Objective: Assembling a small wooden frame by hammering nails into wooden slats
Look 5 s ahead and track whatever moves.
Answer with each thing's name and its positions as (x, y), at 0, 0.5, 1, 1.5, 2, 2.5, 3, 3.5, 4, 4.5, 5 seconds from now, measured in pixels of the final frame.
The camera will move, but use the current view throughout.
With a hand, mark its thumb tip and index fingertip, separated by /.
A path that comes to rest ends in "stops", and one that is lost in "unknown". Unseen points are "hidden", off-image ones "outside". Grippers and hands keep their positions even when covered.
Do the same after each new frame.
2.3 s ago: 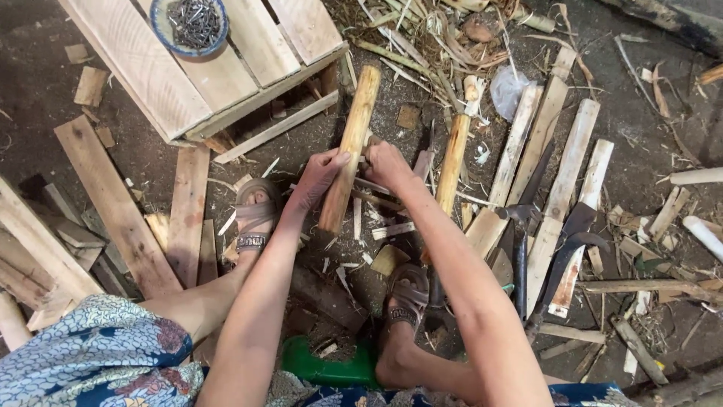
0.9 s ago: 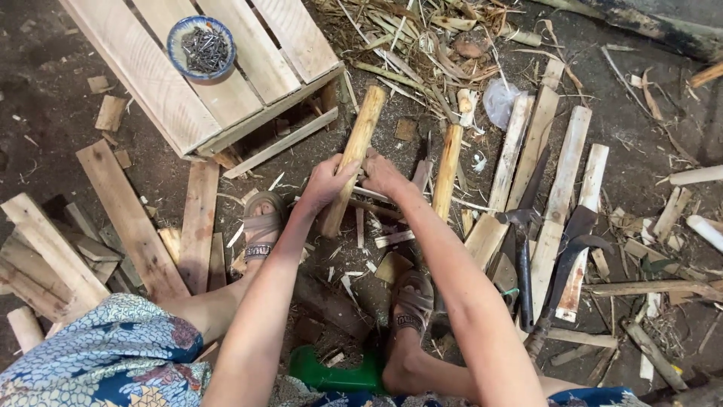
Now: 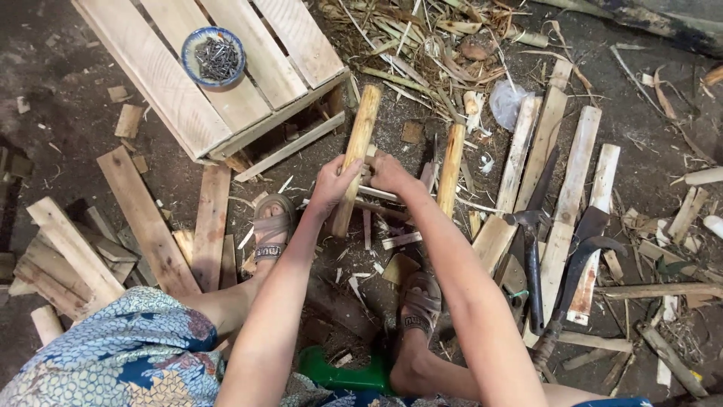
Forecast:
round peeled wooden log: (356, 158) (363, 155) (365, 159) (371, 160) (367, 160) (359, 162) stops
short flat wooden plank: (491, 243) (491, 243) (491, 243) (491, 243) (490, 246) (486, 193) (404, 177) stops
left hand: (366, 162)/(362, 166) (374, 160)/(370, 162) (374, 159)/(369, 162) (378, 160)/(373, 163) (380, 160)/(375, 163) (370, 161)/(367, 166) (341, 149)/(360, 176) (331, 149)/(366, 165) (364, 163)/(364, 160) (362, 163)/(362, 161) (348, 152)/(367, 171)
right hand: (370, 177)/(366, 166) (513, 153)/(506, 126) (559, 271)/(539, 268) (465, 277)/(502, 267) (489, 275)/(486, 271) (558, 201)/(545, 181) (458, 180)/(453, 170) (457, 182)/(451, 170) (458, 177)/(451, 164) (464, 171)/(458, 160) (466, 170)/(460, 163)

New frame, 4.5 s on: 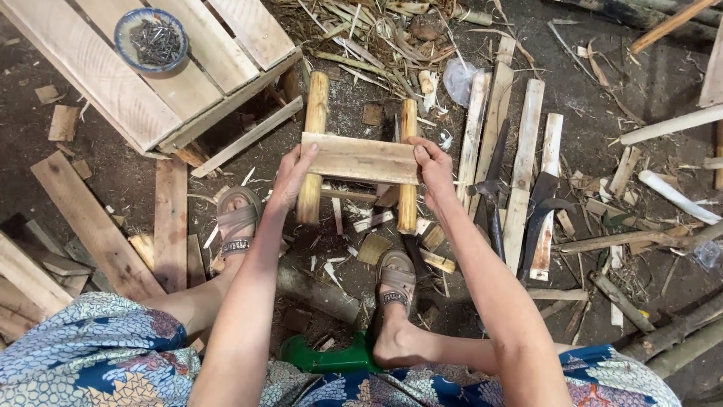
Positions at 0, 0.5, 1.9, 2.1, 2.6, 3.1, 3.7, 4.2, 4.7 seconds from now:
left hand: (318, 145)/(320, 145) (301, 134)/(324, 153) (317, 146)/(319, 159) (316, 147)/(318, 159) (320, 147)/(322, 158) (321, 150)/(322, 155) stops
right hand: (417, 144)/(410, 135) (420, 144)/(413, 139) (414, 144)/(411, 140) (415, 149)/(412, 147) (418, 146)/(411, 143) (416, 146)/(409, 142) (417, 144)/(414, 146) (423, 175)/(422, 163) (408, 164)/(408, 158)

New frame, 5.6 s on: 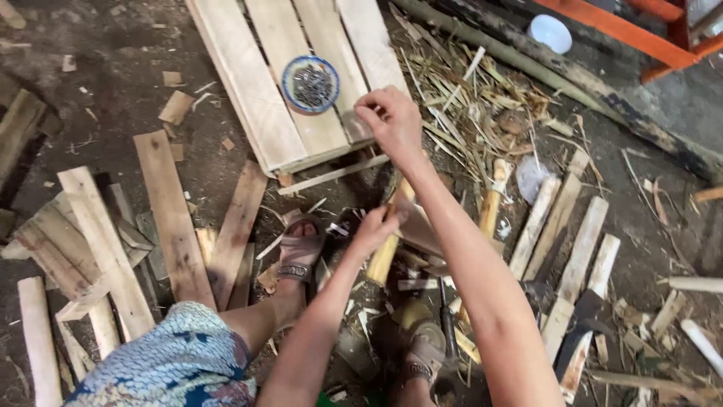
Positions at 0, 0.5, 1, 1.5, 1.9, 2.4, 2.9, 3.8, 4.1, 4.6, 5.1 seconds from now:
round peeled wooden log: (392, 230) (390, 233) (393, 232) (394, 232) (393, 231) (392, 232) (393, 232) (404, 211) stops
short flat wooden plank: (424, 230) (419, 231) (422, 232) (422, 233) (420, 232) (421, 233) (427, 237) (457, 242) (453, 238) stops
small metal nail: hidden hidden hidden hidden hidden hidden hidden (417, 208) (408, 215) (408, 213) (402, 211)
left hand: (403, 219)/(401, 219) (404, 214)/(398, 209) (407, 219)/(405, 217) (408, 220)/(407, 215) (406, 220)/(407, 220) (404, 221)/(405, 226) (405, 221)/(406, 227) (417, 212)/(418, 211) (407, 211)/(408, 212) (407, 209)/(408, 203) (403, 196)/(405, 200)
right hand: (359, 109)/(359, 107) (325, 80)/(322, 78) (319, 81)/(319, 79) (320, 88)/(311, 87) (320, 74)/(317, 74) (316, 85)/(317, 88) (314, 79)/(318, 78) (421, 205)/(422, 201) (413, 215)/(412, 213) (409, 212)/(407, 210) (404, 213)/(401, 212)

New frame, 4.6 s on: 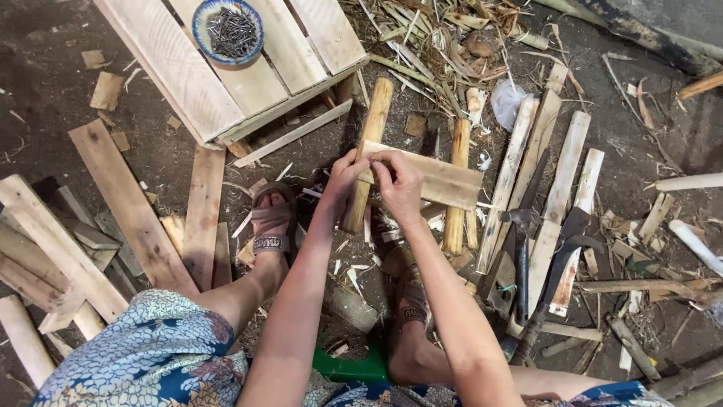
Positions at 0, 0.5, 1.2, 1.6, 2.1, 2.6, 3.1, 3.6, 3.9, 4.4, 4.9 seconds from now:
short flat wooden plank: (425, 177) (422, 175) (420, 176) (420, 175) (404, 171) (409, 172) (409, 171) (414, 176) (417, 177) (423, 176) (424, 179)
claw hammer with dark handle: (522, 258) (522, 258) (522, 258) (522, 258) (522, 258) (522, 258) (521, 244) (520, 236) (596, 188) (410, 237) (403, 230)
small metal nail: (371, 161) (365, 160) (359, 160) (358, 161) (362, 165) (358, 165) (355, 162) (361, 166) (364, 165) stops
left hand: (370, 157)/(373, 150) (363, 143)/(370, 147) (359, 168)/(356, 148) (368, 169)/(365, 159) (370, 168)/(361, 166) (376, 170)/(366, 168) (363, 165)/(352, 164) (367, 169)/(359, 167) (370, 167)/(361, 165) stops
right hand: (373, 160)/(369, 158) (367, 161)/(364, 161) (365, 162)/(362, 161) (366, 161)/(363, 161) (437, 147)/(432, 137) (543, 229)/(547, 227) (517, 269)/(521, 268) (506, 250)/(509, 252) (557, 204)/(575, 201) (411, 230)/(405, 243) (408, 225)/(396, 241)

